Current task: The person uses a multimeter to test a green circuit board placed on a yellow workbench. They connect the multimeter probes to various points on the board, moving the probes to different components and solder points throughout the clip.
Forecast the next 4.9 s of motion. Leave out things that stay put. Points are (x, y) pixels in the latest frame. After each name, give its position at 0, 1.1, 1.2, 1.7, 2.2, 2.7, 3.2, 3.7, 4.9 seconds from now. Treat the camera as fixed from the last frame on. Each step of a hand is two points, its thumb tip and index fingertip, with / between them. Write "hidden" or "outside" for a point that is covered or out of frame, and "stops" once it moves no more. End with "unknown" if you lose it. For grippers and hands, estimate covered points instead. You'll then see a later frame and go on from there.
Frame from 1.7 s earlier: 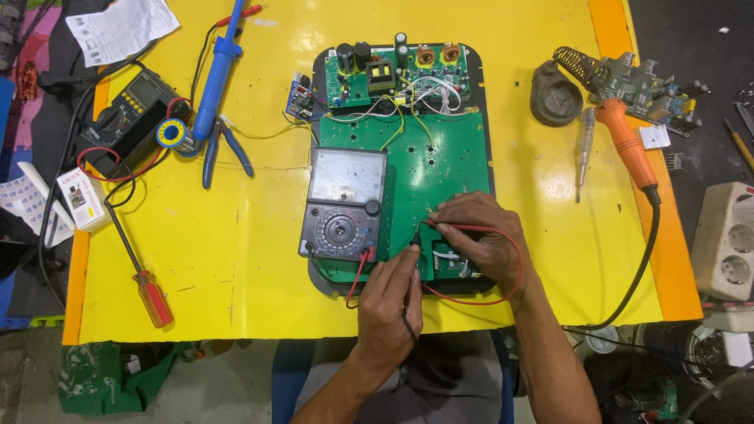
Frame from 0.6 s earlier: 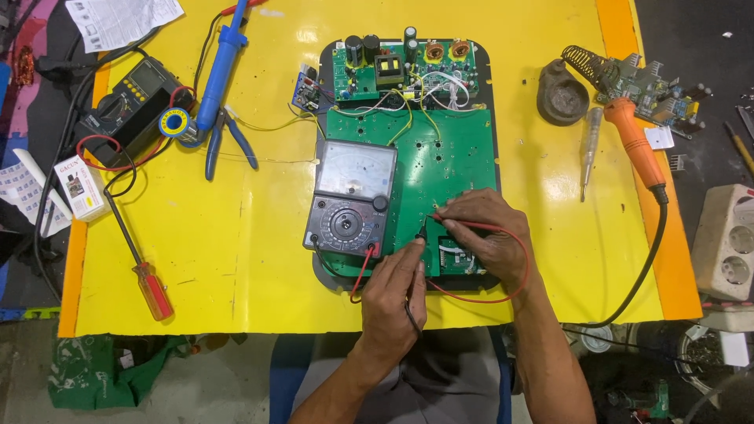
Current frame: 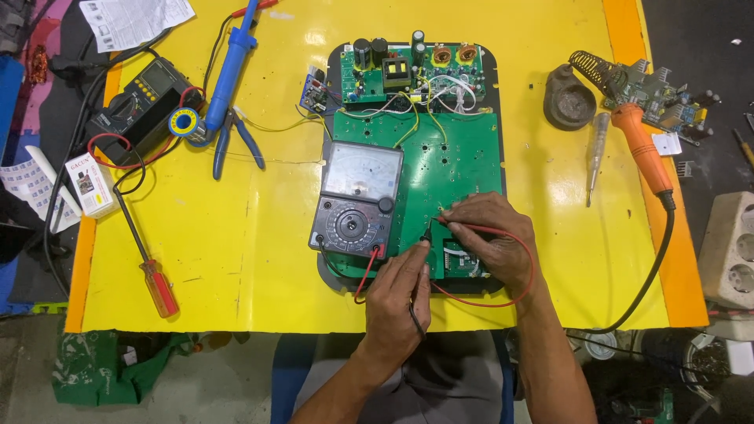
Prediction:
analog multimeter: (356, 201) (365, 186) (364, 187) (262, 177) (264, 188) (264, 185) (261, 199) stops
red multimeter probe: (464, 225) (502, 151) (505, 153) (506, 160) (505, 159) (509, 161) (514, 163) (513, 158) (494, 118)
black multimeter probe: (425, 241) (337, 162) (332, 156) (228, 170) (239, 173) (280, 219) (364, 156) (380, 160) (384, 125)
left hand: (424, 270)/(427, 245) (398, 228)/(348, 160) (386, 225)/(342, 160) (287, 196)/(229, 159) (297, 205)/(247, 171) (290, 204)/(286, 177) (387, 140)/(382, 111) (400, 145)/(429, 100) (404, 132)/(407, 124)
right hand: (449, 226)/(447, 218) (469, 153)/(498, 127) (475, 154)/(498, 128) (481, 157)/(499, 131) (485, 156)/(500, 131) (489, 155)/(503, 134) (496, 153)/(507, 141) (495, 149)/(502, 134) (478, 118)/(484, 102)

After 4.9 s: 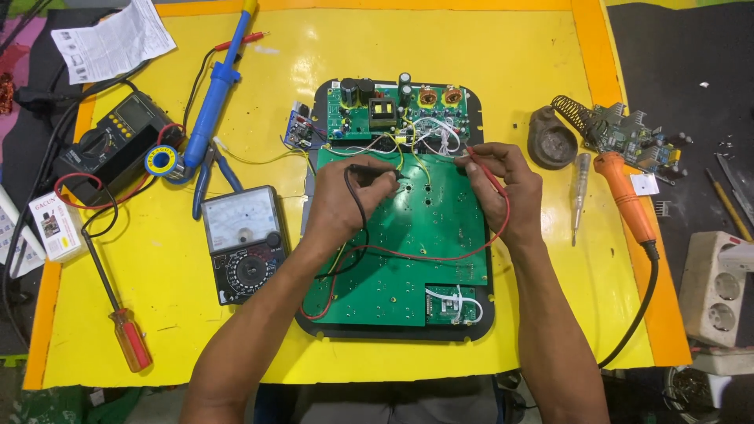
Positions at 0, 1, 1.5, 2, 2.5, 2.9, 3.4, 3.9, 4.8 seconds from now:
red multimeter probe: (484, 167) (467, 178) (467, 181) (465, 183) (463, 181) (466, 180) (465, 182) (464, 183) (452, 189)
black multimeter probe: (375, 172) (389, 180) (389, 181) (389, 181) (388, 182) (388, 180) (388, 180) (389, 182) (392, 188)
left hand: (395, 181)/(397, 171) (406, 185)/(413, 173) (404, 185)/(412, 173) (404, 185)/(412, 173) (404, 188)/(410, 180) (406, 189)/(412, 177) (404, 186)/(412, 174) (407, 189)/(414, 177) (410, 198)/(418, 191)
right hand: (469, 167)/(474, 151) (446, 182)/(442, 176) (446, 190)/(442, 180) (443, 193)/(440, 184) (444, 189)/(442, 188) (442, 191)/(443, 181) (442, 191)/(441, 181) (440, 192)/(440, 184) (431, 196)/(431, 197)

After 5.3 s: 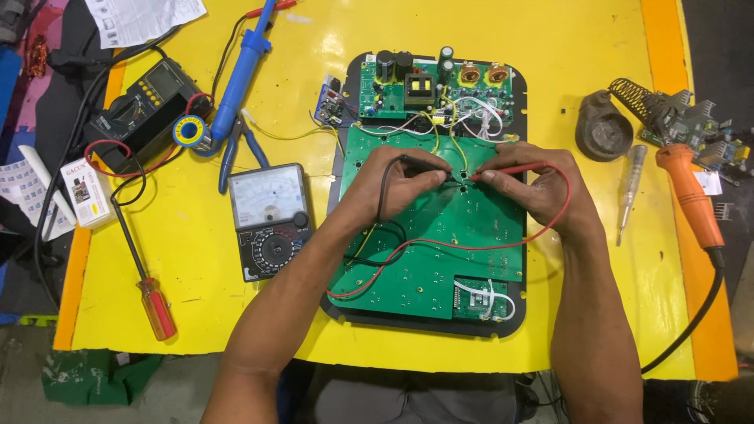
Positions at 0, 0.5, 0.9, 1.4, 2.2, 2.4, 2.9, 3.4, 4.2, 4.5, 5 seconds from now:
red multimeter probe: (504, 172) (508, 176) (507, 175) (507, 174) (509, 179) (508, 180) (493, 181) (485, 188) stops
black multimeter probe: (423, 166) (424, 169) (425, 171) (424, 169) (421, 171) (412, 167) (406, 165) stops
left hand: (445, 177)/(454, 164) (443, 181)/(456, 167) (444, 181)/(456, 168) (441, 179)/(451, 168) (440, 183)/(451, 176) (431, 178)/(443, 173) (428, 175)/(435, 174) (428, 175)/(438, 173) (431, 175)/(433, 175) (431, 173)/(434, 175) (432, 176)/(429, 180)
right hand: (481, 181)/(482, 171) (481, 186)/(480, 176) (480, 185)/(478, 174) (482, 183)/(483, 177) (482, 188)/(480, 179) (481, 191)/(480, 181) (469, 193)/(469, 184) (459, 197)/(457, 188) stops

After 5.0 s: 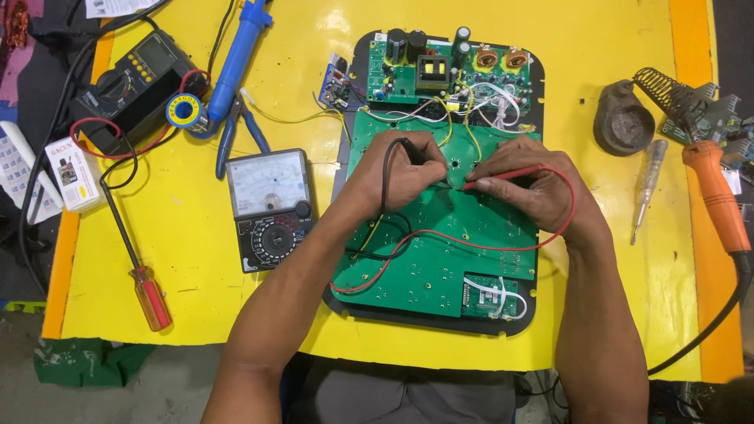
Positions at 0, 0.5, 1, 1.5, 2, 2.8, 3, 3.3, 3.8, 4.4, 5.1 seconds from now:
red multimeter probe: (501, 178) (495, 177) (506, 177) (503, 177) (501, 176) (502, 173) (497, 175) (491, 178) (494, 177) (495, 178) (465, 190)
black multimeter probe: (416, 154) (398, 142) (388, 138) (389, 138) (390, 138) (386, 136) (388, 139) (390, 139) (389, 138) (387, 137) (366, 132)
left hand: (447, 168)/(443, 171) (419, 153)/(414, 161) (421, 155)/(412, 163) (417, 157)/(412, 162) (416, 155)/(412, 161) (415, 156)/(413, 161) (417, 158)/(409, 162) (413, 152)/(410, 158) (416, 151)/(408, 160) (416, 155)/(409, 160) (388, 149)/(387, 155)
right hand: (473, 189)/(471, 178) (470, 187)/(466, 178) (479, 189)/(476, 178) (475, 186)/(473, 176) (474, 184)/(471, 178) (473, 183)/(471, 176) (472, 183)/(467, 176) (469, 186)/(465, 179) (470, 185)/(467, 177) (471, 185)/(467, 179) (447, 192)/(442, 180)

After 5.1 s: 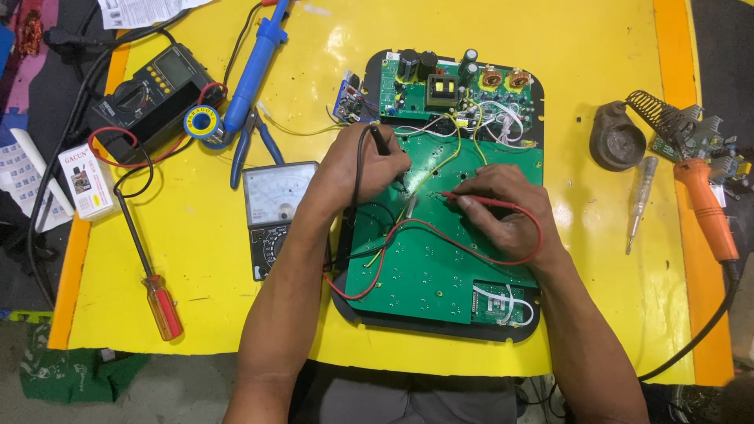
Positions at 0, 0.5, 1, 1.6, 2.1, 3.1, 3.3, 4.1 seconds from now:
red multimeter probe: (478, 200) (478, 198) (476, 197) (469, 195) (482, 196) (476, 196) (476, 195) (469, 228)
black multimeter probe: (383, 145) (377, 140) (378, 139) (382, 139) (374, 135) (378, 139) (383, 143) (399, 161)
left hand: (404, 161)/(401, 166) (407, 159)/(398, 165) (408, 155)/(400, 161) (406, 156)/(400, 163) (404, 155)/(393, 161) (409, 158)/(401, 161) (410, 165)/(403, 166) (424, 184)/(424, 182)
right hand: (460, 202)/(456, 191) (460, 199)/(457, 193) (460, 198)/(457, 192) (455, 193)/(454, 190) (466, 193)/(466, 191) (462, 195)/(459, 193) (461, 195)/(460, 192) (451, 233)/(446, 229)

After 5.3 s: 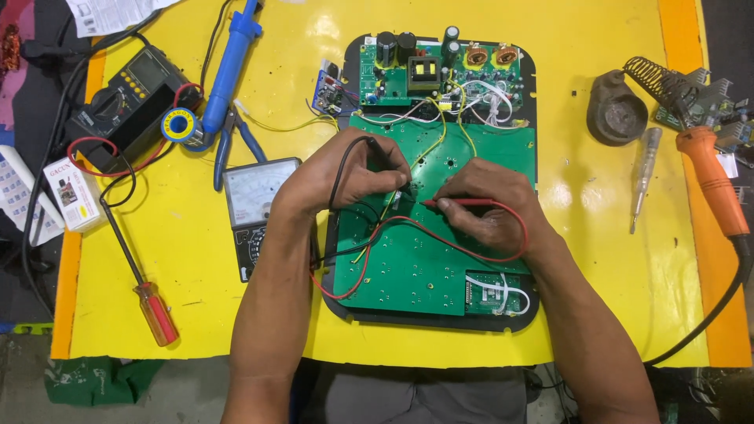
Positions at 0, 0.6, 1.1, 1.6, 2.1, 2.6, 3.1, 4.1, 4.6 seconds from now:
red multimeter probe: (455, 203) (456, 200) (489, 193) (495, 191) (490, 194) (535, 179) (537, 186) (531, 184) (537, 179)
black multimeter probe: (383, 158) (386, 159) (407, 169) (412, 169) (413, 172) (444, 188) (457, 192) stops
left hand: (407, 180)/(410, 179) (412, 184)/(410, 183) (431, 189)/(438, 184) (442, 191)/(445, 186) (436, 190)/(443, 185) (469, 204)/(478, 191) stops
right hand: (437, 204)/(433, 199) (438, 201)/(437, 200) (470, 200)/(468, 195) (474, 201)/(470, 194) (473, 202)/(468, 199) (512, 187)/(506, 182) (516, 196)/(512, 189) (509, 198)/(503, 183) (513, 198)/(507, 185)

